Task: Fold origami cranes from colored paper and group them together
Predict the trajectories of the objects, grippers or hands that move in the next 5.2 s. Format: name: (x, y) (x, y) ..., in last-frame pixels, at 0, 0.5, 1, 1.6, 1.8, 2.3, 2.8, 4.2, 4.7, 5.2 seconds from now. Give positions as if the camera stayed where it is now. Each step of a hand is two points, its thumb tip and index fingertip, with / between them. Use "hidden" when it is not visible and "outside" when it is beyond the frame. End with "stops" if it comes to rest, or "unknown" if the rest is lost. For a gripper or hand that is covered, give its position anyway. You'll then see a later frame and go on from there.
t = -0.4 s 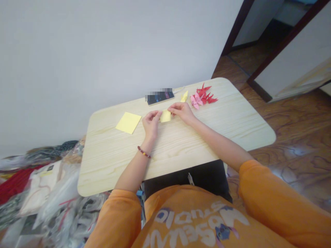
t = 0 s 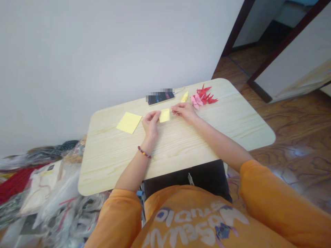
yellow origami paper sheet: (164, 116) (166, 115) (164, 115) (163, 113) (164, 113) (167, 119) (169, 113) (165, 109) (167, 112) (168, 115)
left hand: (161, 112)/(159, 113) (162, 111)/(160, 112) (160, 111)/(158, 112) (157, 110)/(156, 112) (159, 110)/(157, 112) (164, 114)/(162, 115) (164, 112)/(163, 110) (158, 111)/(157, 108) (171, 117)/(166, 110) (166, 113)/(166, 114)
right hand: (168, 107)/(173, 109) (166, 106)/(172, 111) (163, 108)/(172, 114) (164, 107)/(171, 118) (164, 108)/(168, 113) (165, 113)/(170, 117) (168, 108)/(172, 111) (168, 108)/(168, 107) (167, 109)/(170, 112) (167, 116)/(169, 116)

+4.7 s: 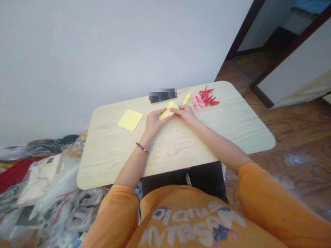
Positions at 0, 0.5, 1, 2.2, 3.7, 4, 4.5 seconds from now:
yellow origami paper sheet: (169, 111) (170, 114) (166, 113) (165, 107) (166, 104) stops
left hand: (172, 117)/(168, 109) (168, 112)/(168, 114) (159, 108)/(160, 112) (165, 112)/(163, 112) (152, 104)/(156, 105) (155, 105)/(159, 106) (161, 109)/(162, 105)
right hand: (169, 109)/(171, 111) (168, 115)/(171, 116) (171, 112)/(175, 109) (169, 107)/(176, 105) (171, 107)/(177, 105) (172, 107)/(177, 104) (174, 105)/(177, 101)

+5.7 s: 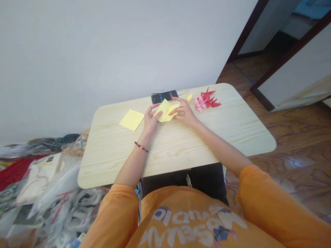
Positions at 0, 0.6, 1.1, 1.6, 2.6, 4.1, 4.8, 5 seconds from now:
left hand: (164, 112)/(159, 105) (167, 115)/(161, 105) (168, 114)/(165, 108) (168, 112)/(164, 111) (166, 111)/(164, 110) (160, 108)/(155, 105) (168, 111)/(162, 107) (166, 111)/(161, 107)
right hand: (171, 116)/(170, 115) (171, 119)/(171, 117) (175, 108)/(178, 107) (172, 112)/(177, 107) (172, 112)/(173, 107) (170, 111)/(171, 109) (173, 107)/(176, 108) (179, 101)/(183, 103)

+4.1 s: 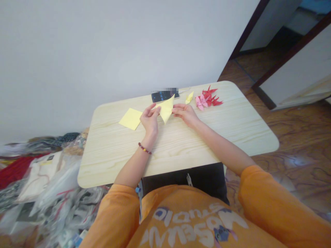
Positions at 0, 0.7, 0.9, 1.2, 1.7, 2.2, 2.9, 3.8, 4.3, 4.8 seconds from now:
yellow origami paper sheet: (166, 109) (172, 113) (172, 113) (170, 112) (170, 112) (165, 108) (162, 108) (166, 104) (166, 115) (156, 111)
left hand: (160, 107)/(155, 104) (169, 110)/(163, 105) (167, 110)/(162, 106) (165, 110)/(160, 105) (165, 109)/(160, 105) (159, 107)/(154, 105) (155, 105)/(149, 103) (161, 107)/(156, 104) (167, 110)/(161, 106) (154, 106)/(149, 107)
right hand: (171, 110)/(171, 108) (174, 106)/(177, 107) (180, 100)/(184, 101) (184, 94)/(182, 101) (173, 102)/(174, 109) (164, 112)/(169, 120) (162, 117)/(164, 123) (172, 107)/(173, 108) (169, 112)/(171, 112) (172, 107)/(173, 109)

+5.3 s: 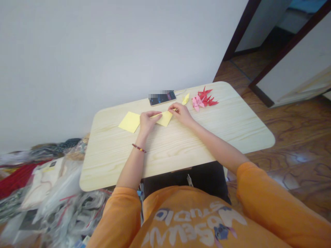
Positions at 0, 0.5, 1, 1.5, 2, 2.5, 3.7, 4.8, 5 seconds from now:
yellow origami paper sheet: (164, 118) (167, 115) (162, 112) (161, 112) (166, 114) (165, 120) (166, 118) (164, 114) (164, 113)
left hand: (161, 115)/(159, 113) (155, 115)/(154, 115) (158, 110)/(153, 107) (161, 114)/(158, 110) (165, 115)/(164, 114) (162, 111)/(161, 110) (163, 111)/(160, 109) (158, 108)/(155, 108) (157, 108)/(155, 108)
right hand: (169, 110)/(170, 111) (173, 107)/(173, 109) (169, 110)/(171, 109) (168, 116)/(168, 114) (168, 113)/(172, 112) (167, 118)/(170, 115) (166, 116)/(170, 112) (168, 111)/(167, 105) (168, 110)/(168, 105)

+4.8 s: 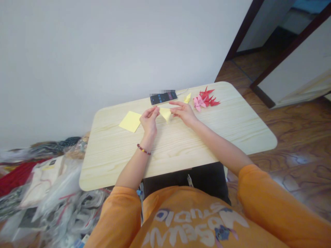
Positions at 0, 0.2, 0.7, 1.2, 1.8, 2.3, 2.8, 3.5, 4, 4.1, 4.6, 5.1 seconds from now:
yellow origami paper sheet: (165, 114) (165, 113) (168, 109) (167, 108) (162, 106) (168, 106) (173, 104) (174, 104) (173, 105) (173, 106) (169, 107) (169, 106)
left hand: (159, 107)/(156, 108) (159, 107)/(156, 107) (160, 103)/(159, 105) (157, 104)/(156, 104) (151, 105)/(150, 105) (162, 104)/(158, 103) (162, 102)/(158, 101) (176, 114)/(172, 108) (172, 111)/(170, 110) (170, 110)/(170, 111) (166, 107)/(166, 108) (166, 107)/(161, 103)
right hand: (169, 111)/(169, 104) (169, 110)/(170, 105) (170, 104)/(175, 115) (169, 106)/(174, 115) (170, 107)/(176, 117) (168, 113)/(172, 106) (173, 103)/(173, 105) (176, 102)/(175, 104) (175, 102)/(174, 105) (175, 102)/(175, 105) (174, 106)/(176, 104) unknown

